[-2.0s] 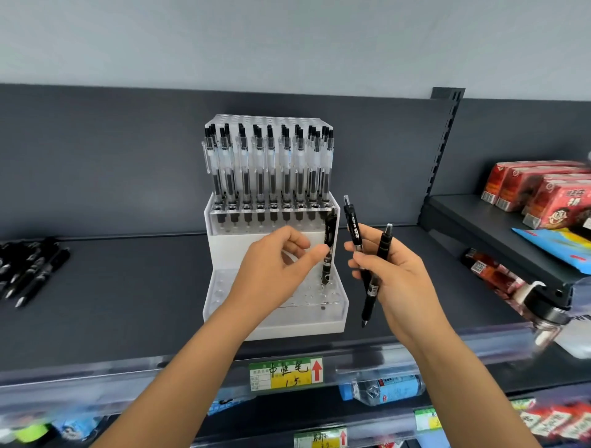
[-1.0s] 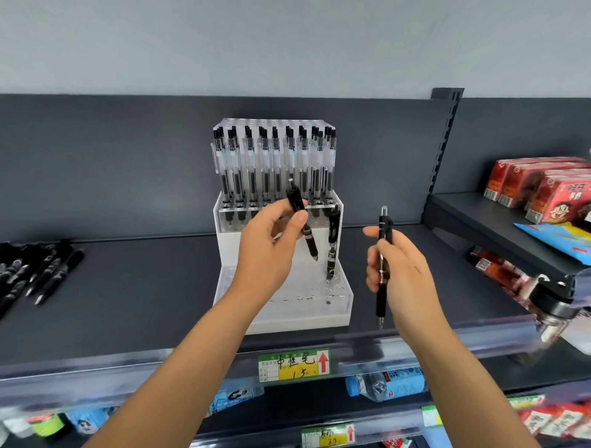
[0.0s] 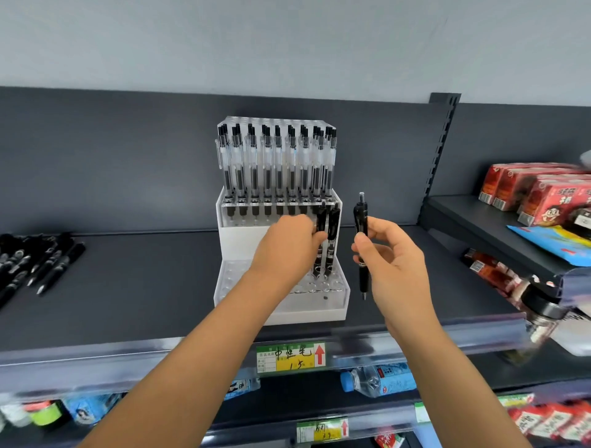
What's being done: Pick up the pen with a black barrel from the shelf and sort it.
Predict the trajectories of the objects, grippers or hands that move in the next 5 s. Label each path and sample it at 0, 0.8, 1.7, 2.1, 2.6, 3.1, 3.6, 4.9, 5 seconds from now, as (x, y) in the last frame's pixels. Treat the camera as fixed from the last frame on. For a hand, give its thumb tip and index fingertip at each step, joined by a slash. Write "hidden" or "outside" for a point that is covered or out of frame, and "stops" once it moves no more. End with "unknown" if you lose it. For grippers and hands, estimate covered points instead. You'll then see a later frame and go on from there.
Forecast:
black retractable pen: (362, 245) (325, 220) (307, 241) stops
left hand: (327, 227)/(305, 249) (333, 226)/(336, 211) (316, 244)/(303, 250) (304, 265)/(281, 249) (247, 302)/(199, 281) outside outside (17, 212)/(29, 206) (18, 212)/(29, 208)
right hand: (357, 232)/(355, 220) (343, 211)/(333, 196) (305, 282)/(332, 232) (319, 292)/(337, 246) (284, 314)/(285, 260) (54, 355)/(65, 283) outside (41, 257)/(50, 258) (48, 255)/(53, 257)

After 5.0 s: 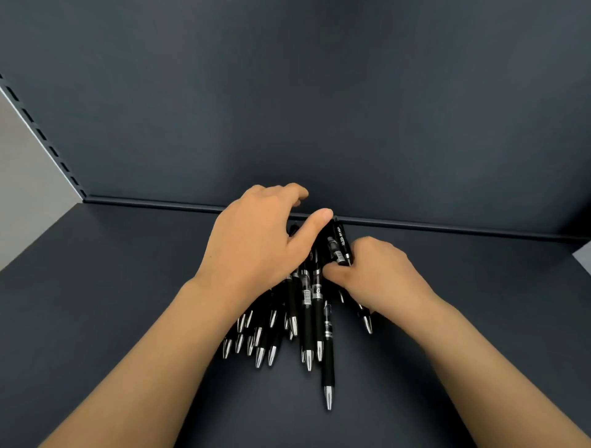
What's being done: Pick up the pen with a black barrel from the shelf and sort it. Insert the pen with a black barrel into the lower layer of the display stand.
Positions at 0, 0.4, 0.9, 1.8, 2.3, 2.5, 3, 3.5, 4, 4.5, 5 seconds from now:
black retractable pen: hidden hidden (335, 240) (437, 301) hidden hidden hidden outside outside outside outside
black retractable pen: hidden hidden (360, 287) (480, 301) outside hidden hidden outside outside outside outside
black retractable pen: hidden hidden (361, 243) (530, 280) hidden hidden hidden hidden hidden hidden hidden
left hand: (329, 206)/(310, 188) (311, 196)/(313, 182) (338, 198)/(323, 185) (467, 269)/(453, 228) unknown
right hand: (331, 265)/(354, 275) (350, 258)/(374, 271) (333, 247)/(342, 279) (476, 261)/(436, 246) unknown

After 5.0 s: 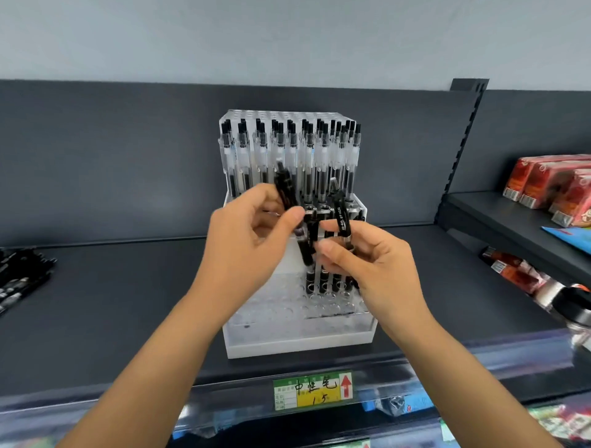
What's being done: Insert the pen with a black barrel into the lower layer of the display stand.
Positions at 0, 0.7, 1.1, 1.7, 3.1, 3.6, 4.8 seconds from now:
black retractable pen: (295, 214) (296, 253) (297, 254) (297, 254) (297, 254) (297, 254) hidden
black retractable pen: (345, 233) (335, 226) (316, 248) (270, 239) (281, 254) (287, 259) hidden
left hand: (301, 210)/(293, 214) (307, 248)/(293, 255) (302, 241)/(291, 261) (281, 230)/(276, 217) (292, 251)/(277, 261) (291, 314)/(252, 292) outside
right hand: (323, 242)/(321, 223) (335, 238)/(333, 224) (309, 259)/(321, 240) (290, 264)/(287, 242) (302, 339)/(324, 293) (334, 341)/(341, 280) outside

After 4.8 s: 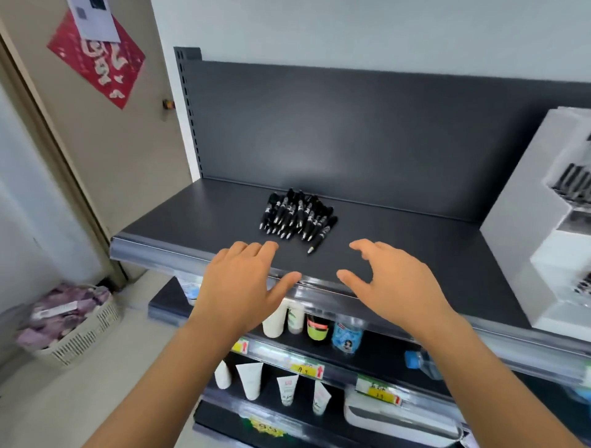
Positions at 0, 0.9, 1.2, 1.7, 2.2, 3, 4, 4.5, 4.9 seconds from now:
black retractable pen: hidden hidden hidden hidden hidden (333, 192) (312, 194) stops
black retractable pen: hidden hidden hidden hidden hidden (354, 227) (322, 219) (324, 223) (328, 217)
left hand: (299, 269)/(272, 251) (319, 189)/(304, 181) (331, 174)/(319, 168) (321, 181)/(312, 177) (321, 180)/(314, 178) (325, 179)/(319, 180) (329, 186)/(324, 190) (326, 188)/(319, 193) (329, 189)/(328, 196)
right hand: (337, 263)/(344, 232) (321, 214)/(326, 215) (324, 204)/(331, 203) (310, 213)/(331, 200) (326, 212)/(346, 205) (333, 206)/(336, 205) (319, 193)/(305, 191) (312, 191)/(305, 195) (322, 186)/(307, 194)

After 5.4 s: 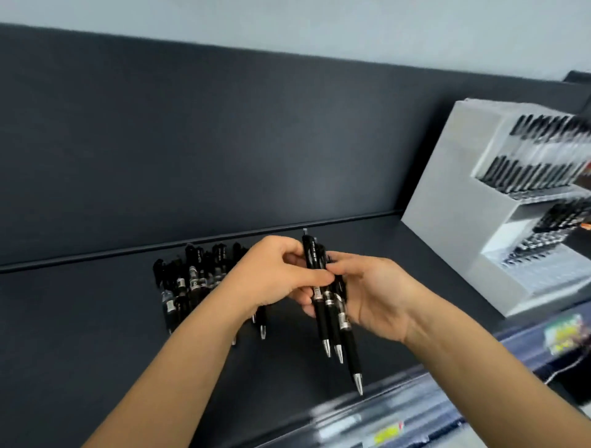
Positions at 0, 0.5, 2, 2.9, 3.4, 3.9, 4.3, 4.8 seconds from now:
black retractable pen: (317, 293) (570, 320) (524, 236) (579, 238) stops
black retractable pen: (330, 302) outside outside outside (540, 223) (518, 235) (542, 234) (542, 234)
black retractable pen: (344, 325) outside outside outside outside outside outside outside
left hand: (333, 281)/(325, 269) outside (545, 239)/(533, 229) outside (550, 225)/(545, 209) (534, 238)/(514, 241) (590, 248)/(583, 230) (587, 221)/(575, 209)
right hand: (320, 268)/(290, 266) outside/(569, 295) outside outside outside outside outside outside

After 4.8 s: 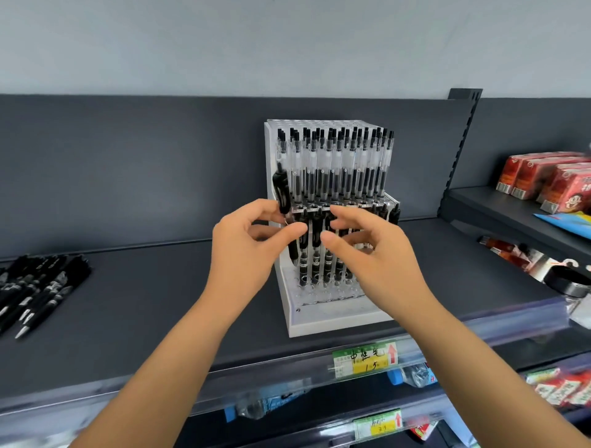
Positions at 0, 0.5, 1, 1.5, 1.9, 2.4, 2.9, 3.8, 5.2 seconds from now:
black retractable pen: (287, 214) (284, 228) (292, 247) (292, 247) (302, 242) hidden hidden hidden hidden
bunch of black pens: hidden hidden hidden hidden hidden hidden hidden (62, 297) (39, 267)
left hand: (304, 225)/(292, 213) (299, 237)/(291, 227) (306, 257)/(295, 252) (307, 263)/(290, 263) (281, 285)/(232, 275) (4, 361)/outside outside (39, 233)/(53, 228) (18, 188)/(42, 195)
right hand: (324, 231)/(330, 202) (327, 269)/(333, 238) (329, 285)/(337, 253) (347, 301)/(349, 264) (307, 311)/(302, 275) (53, 363)/(50, 308) outside (51, 279)/(61, 277) (56, 220)/(66, 255)

